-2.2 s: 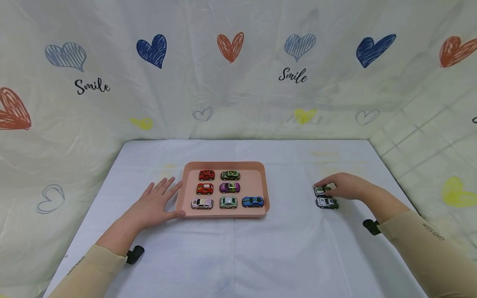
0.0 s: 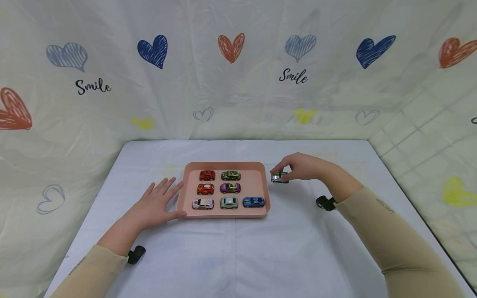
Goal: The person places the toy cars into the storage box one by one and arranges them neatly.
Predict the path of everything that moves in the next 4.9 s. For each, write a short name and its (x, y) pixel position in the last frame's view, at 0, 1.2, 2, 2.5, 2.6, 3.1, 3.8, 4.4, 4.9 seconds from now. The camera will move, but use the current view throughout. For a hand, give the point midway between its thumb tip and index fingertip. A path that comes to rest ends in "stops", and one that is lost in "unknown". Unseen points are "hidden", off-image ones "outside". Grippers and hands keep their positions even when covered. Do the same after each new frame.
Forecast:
green and white toy car: (280, 177) (253, 187) stops
right hand: (283, 179) (253, 188) (256, 189) (256, 188) (256, 187) (258, 183) (278, 180) (307, 193) (326, 202)

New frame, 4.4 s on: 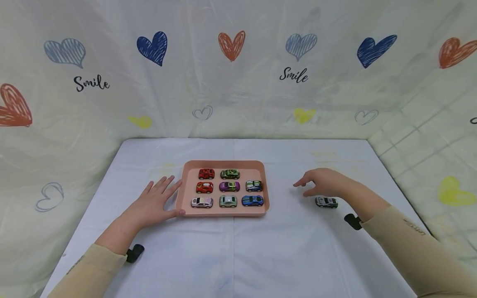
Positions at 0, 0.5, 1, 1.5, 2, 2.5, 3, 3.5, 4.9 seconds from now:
white and black toy car: (326, 202) (326, 202) (326, 201) (324, 199) (312, 190) (294, 184) (281, 176) (262, 168) (250, 173)
right hand: (306, 192) (325, 201) (329, 204) (327, 202) (315, 193) (297, 186) (283, 179) (264, 171) (253, 175)

